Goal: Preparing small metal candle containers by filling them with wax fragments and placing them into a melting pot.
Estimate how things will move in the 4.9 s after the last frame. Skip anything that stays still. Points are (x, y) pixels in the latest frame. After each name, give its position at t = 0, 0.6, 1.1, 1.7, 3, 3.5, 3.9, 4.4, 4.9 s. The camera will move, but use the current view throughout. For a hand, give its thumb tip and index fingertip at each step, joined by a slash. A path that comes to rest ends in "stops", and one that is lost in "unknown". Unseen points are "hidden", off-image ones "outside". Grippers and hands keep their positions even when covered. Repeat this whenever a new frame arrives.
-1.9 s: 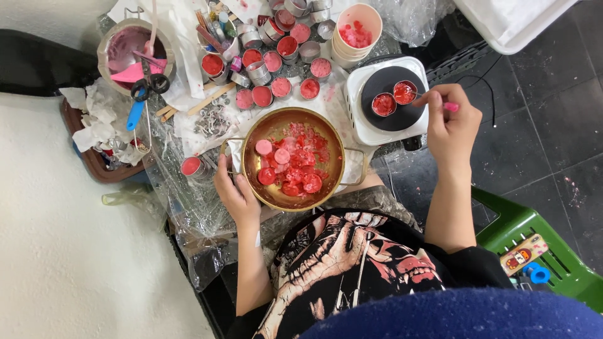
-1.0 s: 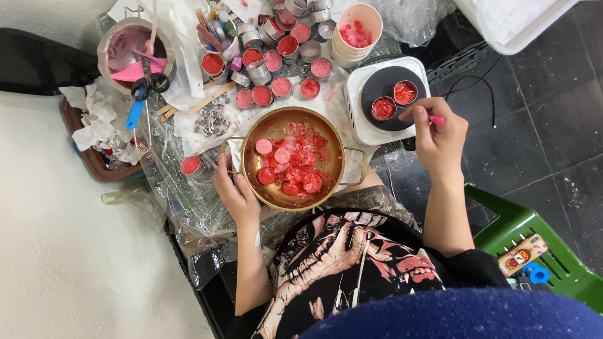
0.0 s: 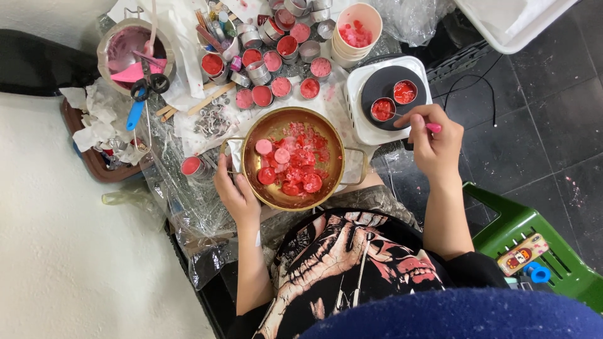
pink-handled metal pick: (430, 126) (432, 125) (429, 127) (435, 125) (439, 125) (366, 177) (375, 173) (372, 157) (362, 166)
right hand: (416, 112)/(410, 117) (420, 111)/(412, 116) (415, 113)/(407, 118) (422, 111)/(414, 117) (427, 111)/(416, 117) (354, 170)/(353, 173) (363, 166)/(358, 170) (357, 153)/(355, 153) (350, 164)/(356, 165)

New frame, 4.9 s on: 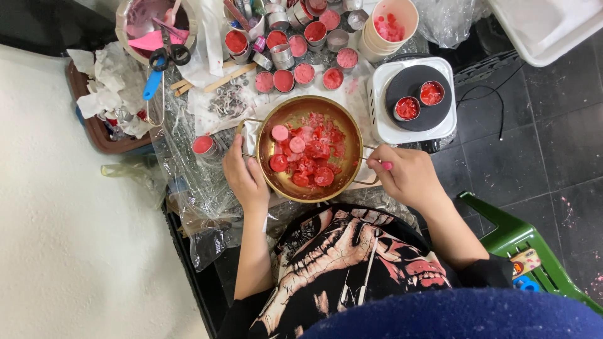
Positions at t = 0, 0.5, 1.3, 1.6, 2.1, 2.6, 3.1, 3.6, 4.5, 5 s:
pink-handled metal pick: (383, 165) (386, 170) (396, 182) (403, 167) (404, 162) (384, 176) (387, 172) (390, 172) (455, 132) (446, 139)
right hand: (371, 161)/(376, 163) (372, 167)/(375, 169) (384, 177)/(384, 176) (385, 165)/(382, 162) (389, 160)/(389, 159) (369, 171)/(378, 171) (371, 165)/(371, 159) (377, 166)/(376, 165) (446, 115)/(442, 118) (436, 123)/(431, 124)

